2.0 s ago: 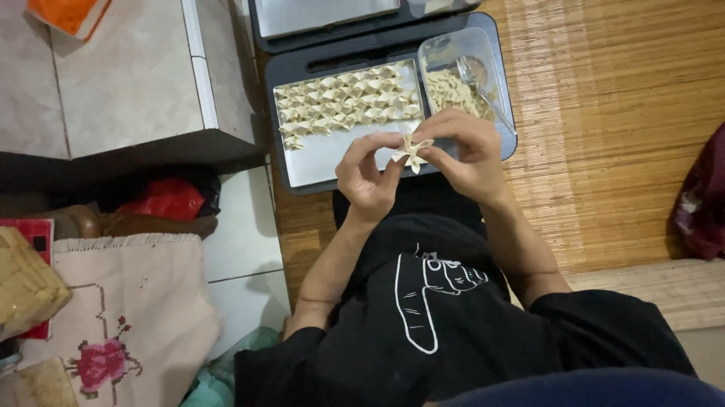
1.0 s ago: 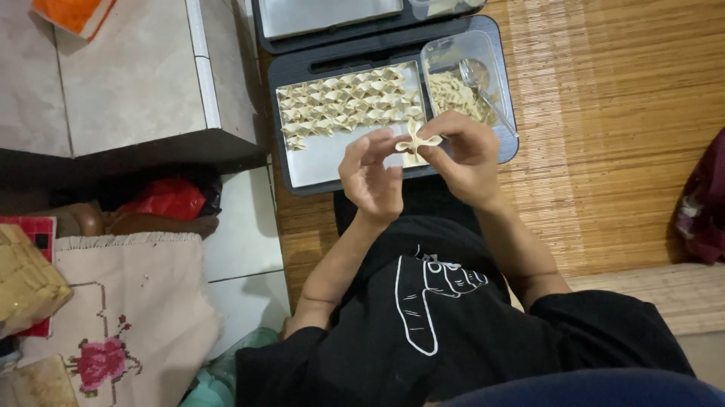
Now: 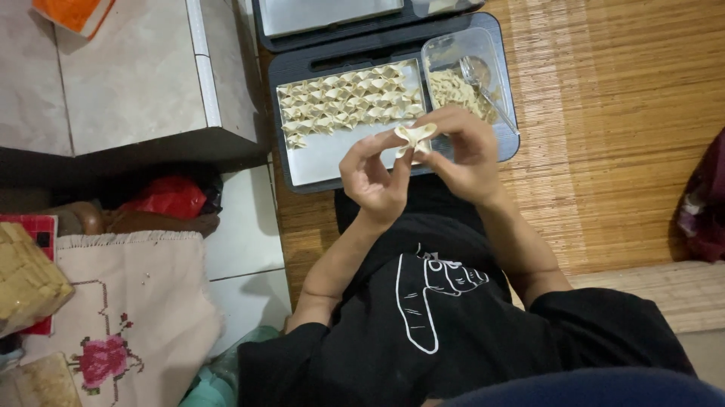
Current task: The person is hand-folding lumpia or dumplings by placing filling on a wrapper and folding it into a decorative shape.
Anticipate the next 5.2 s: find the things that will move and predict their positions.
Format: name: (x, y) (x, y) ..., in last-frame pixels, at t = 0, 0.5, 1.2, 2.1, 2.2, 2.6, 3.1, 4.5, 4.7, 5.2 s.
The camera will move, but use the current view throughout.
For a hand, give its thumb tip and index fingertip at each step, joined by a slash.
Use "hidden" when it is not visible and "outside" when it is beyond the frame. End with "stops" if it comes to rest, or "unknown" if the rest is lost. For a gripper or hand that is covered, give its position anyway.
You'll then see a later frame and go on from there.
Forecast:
flower-shaped folded dumpling: (415, 140) (409, 151) (369, 147) (386, 158) (381, 156) (377, 144) (388, 156) (390, 155) (390, 154) (379, 140)
left hand: (413, 148)/(375, 133) (410, 150)/(377, 134) (368, 152)/(343, 147) (387, 159)/(351, 144) (382, 157)/(346, 146) (375, 160)/(344, 144) (387, 156)/(348, 142) (391, 157)/(354, 137) (388, 155)/(354, 139) (372, 153)/(332, 140)
right hand: (414, 151)/(423, 136) (413, 150)/(413, 141) (374, 165)/(383, 146) (387, 155)/(388, 152) (384, 152)/(386, 144) (383, 148)/(387, 142) (389, 153)/(386, 147) (392, 151)/(393, 147) (391, 150)/(391, 142) (381, 143)/(384, 138)

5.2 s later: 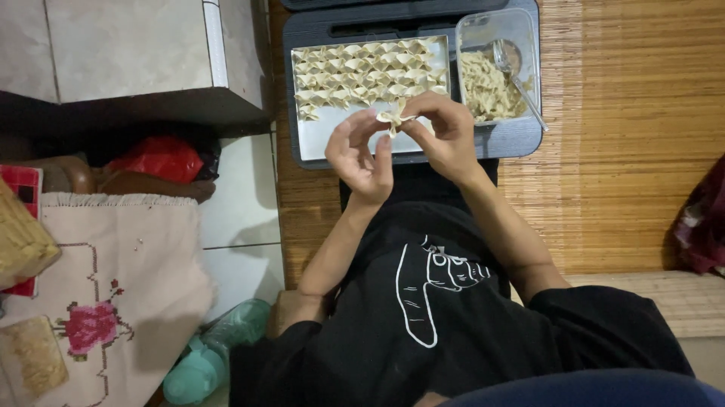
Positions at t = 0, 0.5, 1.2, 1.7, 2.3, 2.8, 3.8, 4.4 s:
flower-shaped folded dumpling: (395, 119) (358, 151) (328, 117) (322, 113) (320, 104) stops
left hand: (388, 132)/(347, 113) (359, 153)/(330, 145) (324, 140)/(297, 122) (323, 134)/(317, 121) (328, 132)/(315, 110) (327, 133)/(315, 109) (326, 131)/(319, 113) (331, 134)/(326, 115)
right hand: (397, 123)/(401, 117) (365, 145)/(362, 147) (340, 119)/(334, 113) (333, 122)/(329, 102) (330, 112)/(326, 98) (325, 109)/(323, 96) (331, 112)/(329, 98) (326, 112)/(326, 93)

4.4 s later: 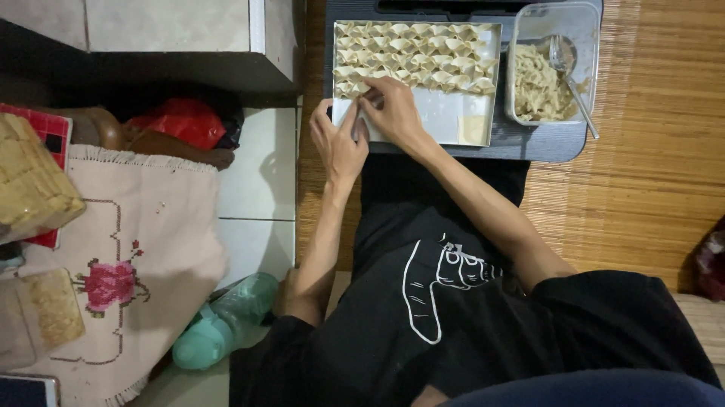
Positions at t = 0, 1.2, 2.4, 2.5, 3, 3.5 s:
right hand: (361, 100)/(364, 80) (367, 111)/(364, 104) (450, 130)/(461, 113) (452, 129)/(461, 113) (455, 129)/(465, 117) (455, 132)/(464, 122)

